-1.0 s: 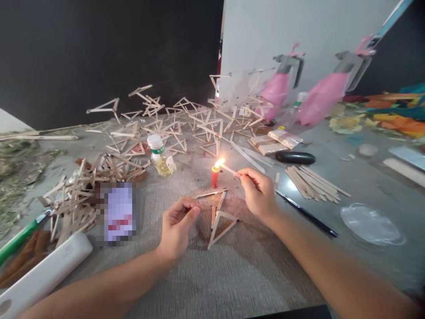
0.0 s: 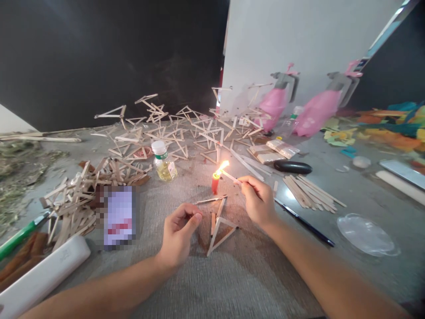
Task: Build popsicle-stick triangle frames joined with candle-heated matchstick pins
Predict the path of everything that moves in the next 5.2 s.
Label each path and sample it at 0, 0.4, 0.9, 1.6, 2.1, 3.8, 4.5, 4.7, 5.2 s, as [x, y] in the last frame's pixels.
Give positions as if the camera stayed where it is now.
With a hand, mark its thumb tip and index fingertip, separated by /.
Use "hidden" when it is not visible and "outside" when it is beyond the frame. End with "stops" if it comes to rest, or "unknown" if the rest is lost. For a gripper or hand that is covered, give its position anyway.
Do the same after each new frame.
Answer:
translucent hot glue stick: [236, 181] [238, 181] [236, 179] [237, 179] [246, 175] [262, 236] [256, 227] [253, 225] [252, 224]
left hand: [201, 212]/[199, 221] [208, 231]/[210, 237] [216, 252]/[219, 250] [215, 248]/[219, 247] [218, 250]/[220, 252] [217, 247]/[221, 249] stops
right hand: [243, 183]/[234, 187] [244, 184]/[236, 186] [243, 185]/[236, 185] [244, 186]/[236, 184] [251, 181]/[244, 179] [243, 226]/[265, 242] [234, 221]/[252, 229] [235, 219]/[249, 231] [231, 219]/[242, 230]

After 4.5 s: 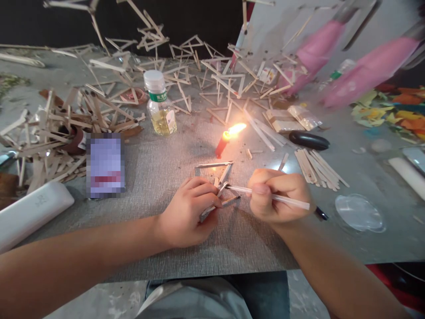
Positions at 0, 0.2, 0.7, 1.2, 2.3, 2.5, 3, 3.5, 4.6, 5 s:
translucent hot glue stick: [268, 196] [269, 194] [269, 193] [269, 194] [283, 192] [286, 183] [291, 178] [332, 180] [304, 182] [330, 156]
popsicle-stick triangle frame: [222, 187] [222, 186] [223, 186] [223, 185] [224, 187] [225, 187] [225, 188] [246, 194] [242, 191] [234, 189]
left hand: [215, 209]/[221, 212] [215, 209]/[222, 213] [215, 209]/[222, 212] [216, 208]/[222, 213] [216, 209]/[222, 213] [216, 209]/[221, 212] [217, 190]/[215, 195] [234, 175]/[238, 178] [245, 172]/[246, 176] [227, 171]/[230, 177]
right hand: [242, 187]/[261, 197] [246, 184]/[261, 199] [242, 184]/[253, 197] [242, 186]/[252, 194] [269, 187]/[270, 173] [273, 184]/[281, 167] [273, 177]/[274, 165] [305, 174]/[294, 166] [251, 191]/[287, 213] [273, 169]/[293, 178]

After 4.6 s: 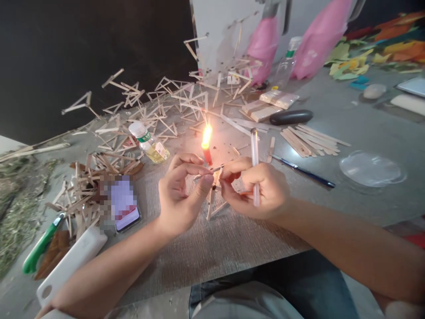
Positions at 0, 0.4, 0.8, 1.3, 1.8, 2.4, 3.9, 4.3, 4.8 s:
translucent hot glue stick: [256, 167] [266, 140] [260, 143] [262, 141] [261, 142] [258, 142] [254, 144] stops
left hand: [211, 175]/[211, 178] [205, 178]/[207, 182] [207, 178]/[209, 184] [208, 179]/[209, 185] [208, 178]/[210, 186] [209, 180]/[211, 186] [215, 180]/[215, 184] stops
right hand: [224, 187]/[247, 196] [236, 164]/[247, 167] [233, 166]/[242, 169] [232, 166]/[243, 170] [233, 166]/[242, 169] [231, 166]/[240, 170] [229, 167]/[237, 171] stops

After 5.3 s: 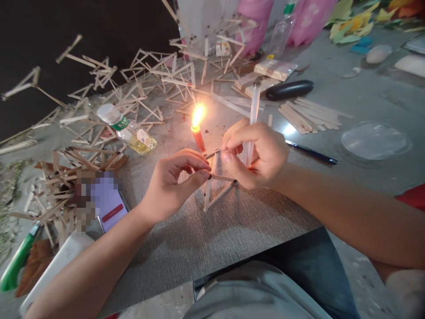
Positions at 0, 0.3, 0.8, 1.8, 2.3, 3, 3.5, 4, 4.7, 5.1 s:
translucent hot glue stick: [253, 122] [253, 121] [252, 120] [252, 120] [252, 121] [254, 120] [239, 115] [203, 144] [211, 142] [210, 145]
popsicle-stick triangle frame: [212, 179] [213, 179] [213, 179] [214, 179] [214, 180] [215, 180] [210, 183] [202, 182] [206, 181] [207, 180]
left hand: [209, 170]/[211, 174] [208, 170]/[211, 174] [209, 170]/[212, 173] [209, 169]/[212, 172] [210, 169]/[213, 172] [195, 180]/[204, 169] [205, 190]/[198, 177] [214, 195]/[201, 171] [213, 194]/[206, 176] [210, 193]/[206, 178]
right hand: [223, 157]/[229, 155] [224, 157]/[228, 155] [223, 157]/[229, 155] [221, 155]/[227, 153] [221, 157]/[227, 153] [225, 158]/[228, 155] [223, 143]/[220, 151] [197, 171]/[199, 178] [204, 168]/[205, 173] [208, 170]/[203, 174]

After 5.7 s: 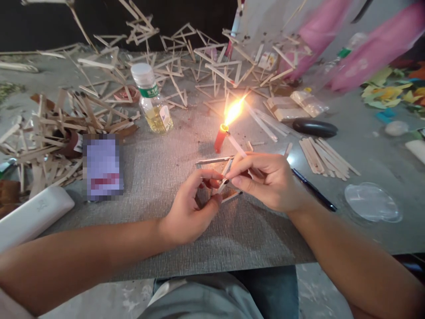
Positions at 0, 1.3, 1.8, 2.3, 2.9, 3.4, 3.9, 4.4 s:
translucent hot glue stick: [242, 152] [241, 153] [241, 153] [241, 151] [239, 153] [240, 152] [240, 153] [251, 144]
right hand: [232, 179]/[227, 181] [230, 176]/[228, 182] [230, 177]/[227, 182] [230, 175]/[225, 178] [227, 175]/[225, 181] [232, 175]/[224, 177] [229, 175]/[226, 181] [251, 162]/[237, 175]

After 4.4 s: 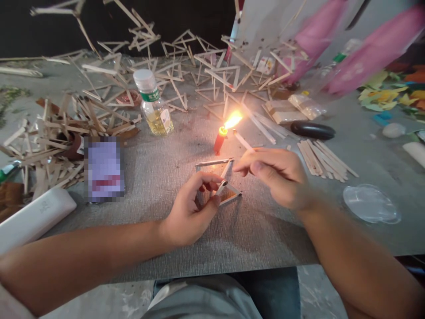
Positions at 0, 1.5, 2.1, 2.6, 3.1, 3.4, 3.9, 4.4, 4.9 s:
translucent hot glue stick: [248, 147] [259, 145] [258, 147] stops
right hand: [249, 165]/[236, 177] [259, 148]/[254, 145] [250, 154]/[250, 160] [232, 170]/[228, 178] [227, 174]/[228, 182] [224, 175]/[224, 182] [229, 179]/[227, 181] stops

